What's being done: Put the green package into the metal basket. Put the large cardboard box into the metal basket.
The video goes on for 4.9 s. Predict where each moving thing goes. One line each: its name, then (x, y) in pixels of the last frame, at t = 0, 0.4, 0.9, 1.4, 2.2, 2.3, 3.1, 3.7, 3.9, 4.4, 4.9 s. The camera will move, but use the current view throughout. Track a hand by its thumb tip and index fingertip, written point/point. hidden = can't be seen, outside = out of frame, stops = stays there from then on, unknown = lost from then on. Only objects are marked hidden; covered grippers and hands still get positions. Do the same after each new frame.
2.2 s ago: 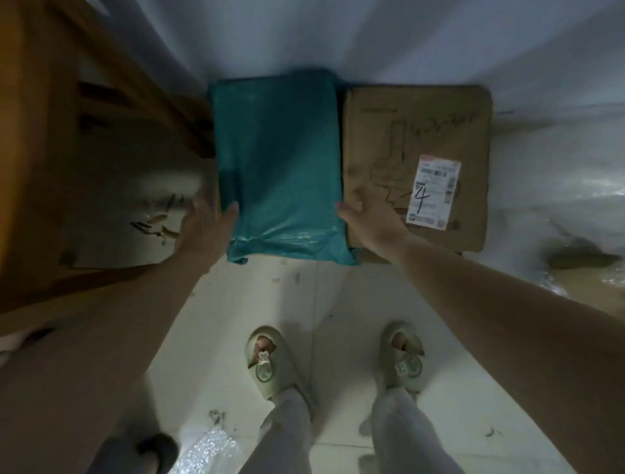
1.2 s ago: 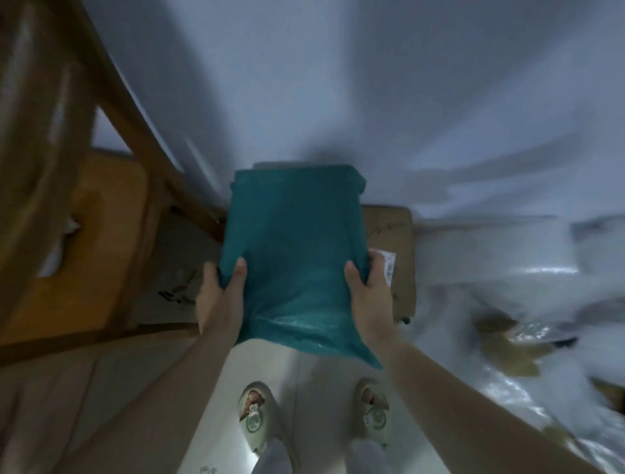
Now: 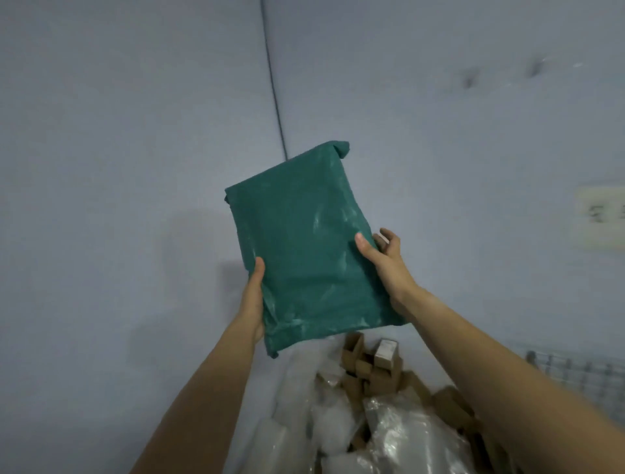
soft green plastic mailer: (307, 249) outside outside outside outside outside outside outside outside outside hidden
left hand: (263, 255)/(284, 267) (549, 223)/(516, 236) outside outside outside outside outside outside outside outside outside
right hand: (355, 236)/(368, 229) outside outside outside outside outside outside outside outside outside outside

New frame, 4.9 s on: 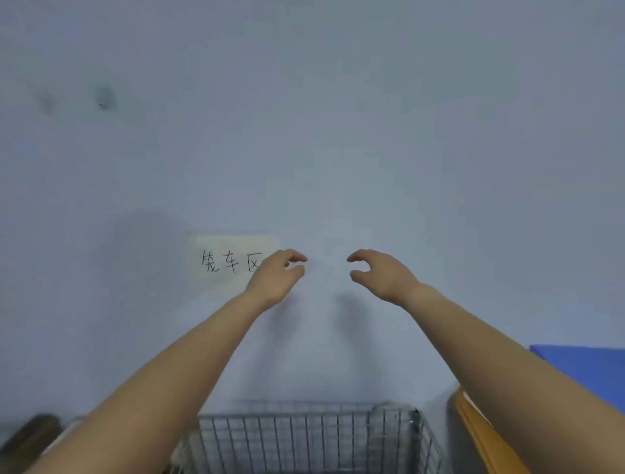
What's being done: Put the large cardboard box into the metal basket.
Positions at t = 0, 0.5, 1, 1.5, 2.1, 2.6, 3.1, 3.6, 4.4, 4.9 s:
left hand: (301, 267)/(307, 261) (166, 235)/(173, 227) unknown
right hand: (353, 271)/(348, 257) (301, 226)/(294, 209) outside unknown

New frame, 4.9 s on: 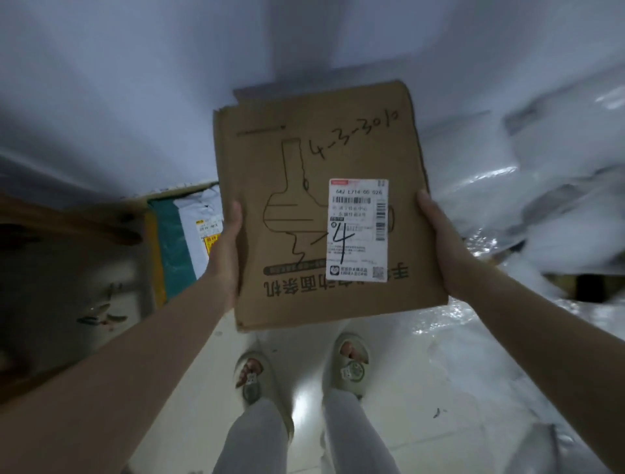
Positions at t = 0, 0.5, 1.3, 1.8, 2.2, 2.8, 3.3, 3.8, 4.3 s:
large cardboard box marked 4: (329, 207) hidden hidden hidden hidden hidden hidden outside outside

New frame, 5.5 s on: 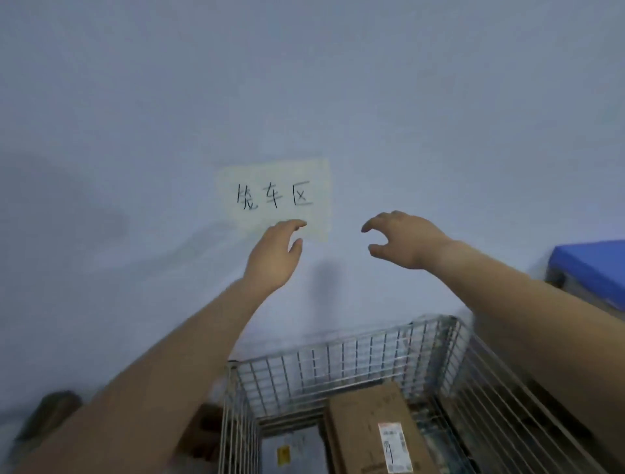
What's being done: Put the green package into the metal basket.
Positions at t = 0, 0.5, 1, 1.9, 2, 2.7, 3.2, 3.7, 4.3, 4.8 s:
left hand: (298, 239)/(304, 222) (144, 160)/(153, 144) unknown
right hand: (370, 242)/(362, 224) (322, 134)/(306, 117) unknown

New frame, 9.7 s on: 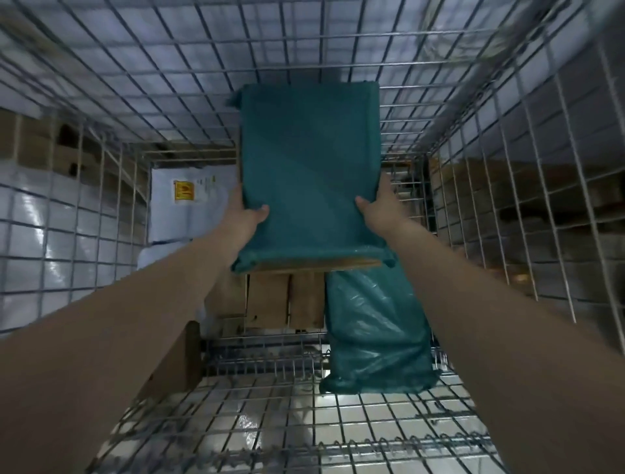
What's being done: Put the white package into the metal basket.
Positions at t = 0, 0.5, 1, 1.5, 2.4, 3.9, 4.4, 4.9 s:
flat rectangular green package: (311, 176) (288, 168) (288, 168) hidden hidden hidden hidden hidden
left hand: (270, 204)/(255, 183) outside unknown
right hand: (357, 197)/(370, 174) outside unknown

